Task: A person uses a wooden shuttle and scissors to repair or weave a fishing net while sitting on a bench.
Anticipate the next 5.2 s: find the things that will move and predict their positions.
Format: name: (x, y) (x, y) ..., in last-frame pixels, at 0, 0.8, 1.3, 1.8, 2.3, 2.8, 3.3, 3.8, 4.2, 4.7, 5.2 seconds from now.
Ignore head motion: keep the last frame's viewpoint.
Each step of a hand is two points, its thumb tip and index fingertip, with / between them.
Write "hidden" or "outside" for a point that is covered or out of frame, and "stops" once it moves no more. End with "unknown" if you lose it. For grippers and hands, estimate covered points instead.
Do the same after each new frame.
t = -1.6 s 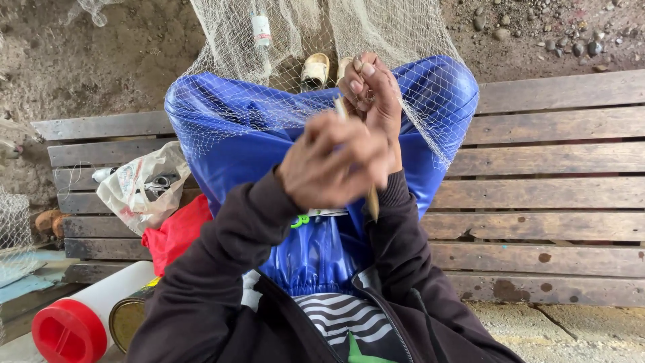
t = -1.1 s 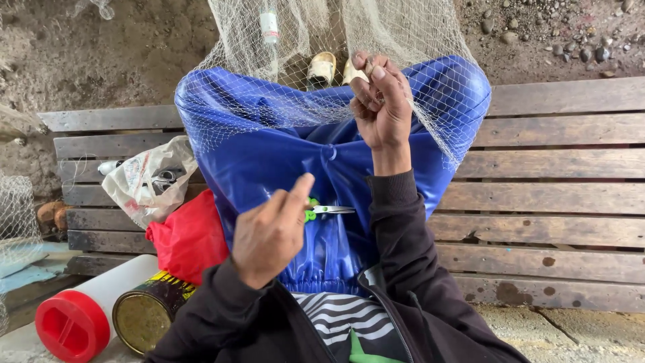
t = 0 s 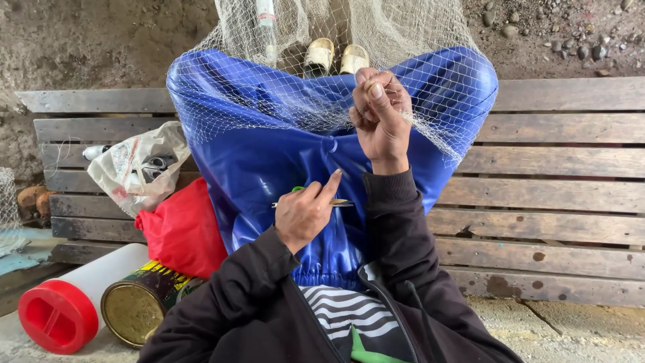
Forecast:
wooden netting shuttle: (310, 203) (277, 171) (311, 65) (328, 192) (324, 193) (326, 190) (290, 174) (297, 70) (325, 58) (361, 62) (362, 44)
white fishing net: (333, 66) (336, 62) (333, 62) (336, 62) (333, 63) (332, 65) (338, 63) (331, 65) (336, 63) (332, 62) (319, 64)
left hand: (326, 193)/(341, 172) (294, 165)/(294, 142) (334, 65)/(334, 69) (356, 196)/(347, 175) (342, 183)/(346, 167) (339, 180)/(347, 162) (305, 170)/(309, 144) (321, 67)/(317, 75) (345, 56)/(347, 59) (385, 79)/(392, 61) (412, 67)/(388, 81)
right hand: (374, 85)/(366, 89) (387, 61)/(382, 64) (389, 57)/(382, 62) (382, 71)/(372, 75) (376, 82)/(372, 81) (371, 81)/(368, 82) (381, 71)/(381, 76) (380, 71)/(381, 81) (381, 75)/(381, 85) (382, 79)/(382, 95) (387, 68)/(374, 61)

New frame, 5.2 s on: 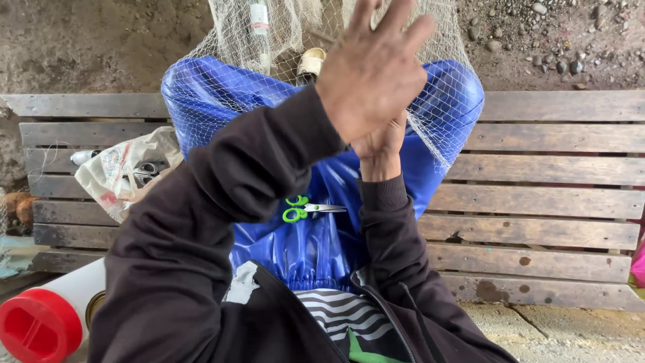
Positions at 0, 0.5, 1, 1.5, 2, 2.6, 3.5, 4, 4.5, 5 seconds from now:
wooden netting shuttle: (361, 50) (351, 102) (313, 57) (327, 71) (324, 66) (323, 67) (342, 81) (329, 104) (325, 119) (338, 125)
white fishing net: (321, 69) (329, 65) (326, 69) (332, 67) (328, 67) (330, 68) (330, 67) (339, 66) (334, 67) (330, 67)
left hand: (409, 74)/(385, 86) (409, 128)/(397, 118) (353, 51)/(341, 65) (359, 69)/(356, 76) (360, 67)/(355, 75) (356, 56)/(350, 70) (373, 82)/(374, 78) (356, 103)/(359, 109) (346, 114)/(334, 132) (358, 122)/(354, 131)
right hand: (385, 73)/(373, 66) (385, 69)/(382, 70) (383, 66)/(381, 71) (388, 65)/(384, 65) (385, 66)/(382, 70) (388, 65)/(386, 71) (389, 66)/(386, 68) (381, 72)/(381, 78) (372, 84)/(369, 86) (386, 86)/(368, 88)

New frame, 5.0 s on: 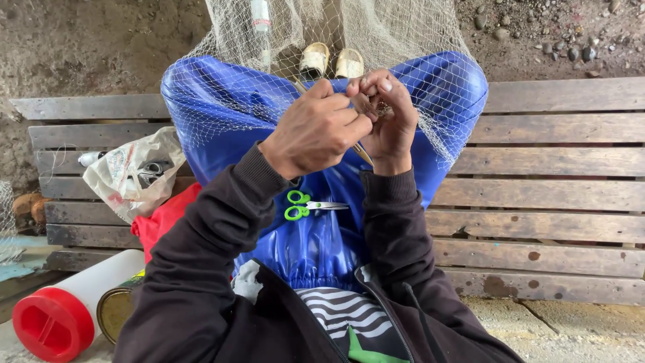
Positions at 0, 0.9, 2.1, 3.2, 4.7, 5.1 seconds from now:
wooden netting shuttle: (335, 124) (316, 107) (336, 124) hidden (325, 213) (339, 193)
white fishing net: (326, 66) (326, 68) (328, 68) (341, 65) (333, 67) (333, 65)
left hand: (355, 121)/(351, 130) (342, 101)/(322, 131) (359, 129)/(340, 146) outside/(321, 5) (347, 207)/(365, 194) (371, 196)/(384, 169)
right hand: (383, 83)/(365, 86) (368, 73)/(371, 78) (367, 77)/(367, 80) (373, 63)/(375, 65) (378, 91)/(373, 92) (399, 76)/(388, 59)

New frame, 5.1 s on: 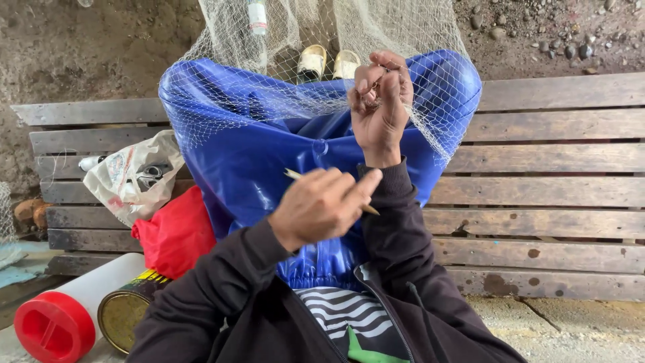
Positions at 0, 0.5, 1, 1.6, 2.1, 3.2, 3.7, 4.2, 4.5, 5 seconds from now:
wooden netting shuttle: (332, 193) (305, 70) (317, 70) (329, 55) (328, 46) (337, 55) (360, 62) (358, 50) (355, 45) (375, 104)
white fishing net: (322, 66) (322, 65) (325, 65) (322, 65) (324, 66) (329, 64) (328, 64) (335, 66) stops
left hand: (364, 196)/(376, 168) (331, 60)/(344, 56) (346, 63)/(351, 57) (354, 60)/(356, 54) (351, 50)/(360, 50) (364, 68)/(375, 50) (384, 75)/(399, 53) (403, 88)/(386, 83) (395, 66)/(383, 69) (417, 63)/(394, 69)
right hand: (388, 75)/(377, 59) (419, 66)/(378, 55) (427, 81)/(377, 58) (430, 76)/(380, 62) (431, 70)/(381, 60) (434, 81)/(380, 65) (424, 79)/(374, 60) (423, 81)/(384, 79) (421, 83)/(376, 58) (423, 79)/(386, 80)

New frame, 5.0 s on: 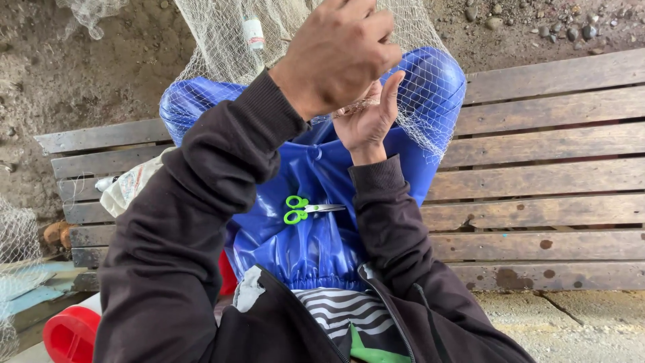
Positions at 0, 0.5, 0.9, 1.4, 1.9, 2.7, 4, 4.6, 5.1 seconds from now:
wooden netting shuttle: (351, 101) (376, 166) (271, 172) (247, 145) (297, 179) (306, 173) (262, 137) (241, 90) (285, 44)
white fishing net: (315, 69) (310, 71) (306, 71) (306, 69) (305, 68) (302, 67) (290, 67) (296, 58) (302, 59)
left hand: (390, 58)/(368, 66) (427, 187)/(441, 186) (301, 144)/(292, 109) (280, 123)/(263, 146) (325, 170)/(307, 185) (330, 182)/(318, 179) (285, 120)/(281, 127) (296, 111)/(272, 72) (316, 58)/(310, 51)
right hand: (399, 74)/(364, 78) (370, 83)/(354, 53) (361, 83)/(347, 59) (346, 75)/(344, 74) (341, 77)/(340, 79) (338, 77)/(336, 82) (347, 62)/(343, 53) (338, 71)/(342, 66) (345, 74)/(351, 65)

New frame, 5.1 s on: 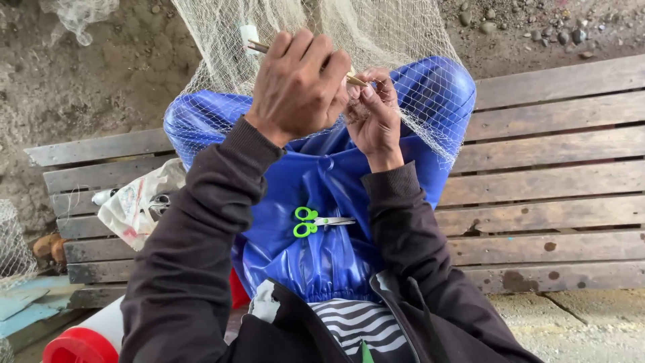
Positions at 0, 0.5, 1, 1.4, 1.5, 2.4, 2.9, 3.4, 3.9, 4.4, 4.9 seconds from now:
wooden netting shuttle: (307, 64) (343, 84) (308, 193) (338, 212) (341, 219) (312, 201) (318, 207) (309, 120) (304, 86) (321, 75) (373, 177)
white fishing net: (319, 76) (315, 80) (319, 81) (318, 83) (316, 85) (323, 83) (325, 83) (325, 83) (331, 84) (327, 81) (324, 75)
left hand: (339, 77)/(332, 70) (388, 98)/(373, 96) (349, 168)/(345, 143) (356, 187)/(359, 162) (350, 193)/(362, 169) (336, 176)/(345, 156) (345, 184)/(350, 157) (353, 111)/(369, 79) (346, 82)/(323, 81) (354, 79)/(345, 74) (397, 180)/(414, 174)
right hand: (363, 90)/(369, 81) (363, 91)/(364, 88) (362, 89)/(363, 82) (365, 94)/(360, 91) (366, 102)/(365, 95) (368, 96)/(369, 89) (365, 97)/(366, 90) (364, 90)/(362, 85) (369, 84)/(365, 90) (368, 88)/(362, 88) (364, 81)/(359, 81)

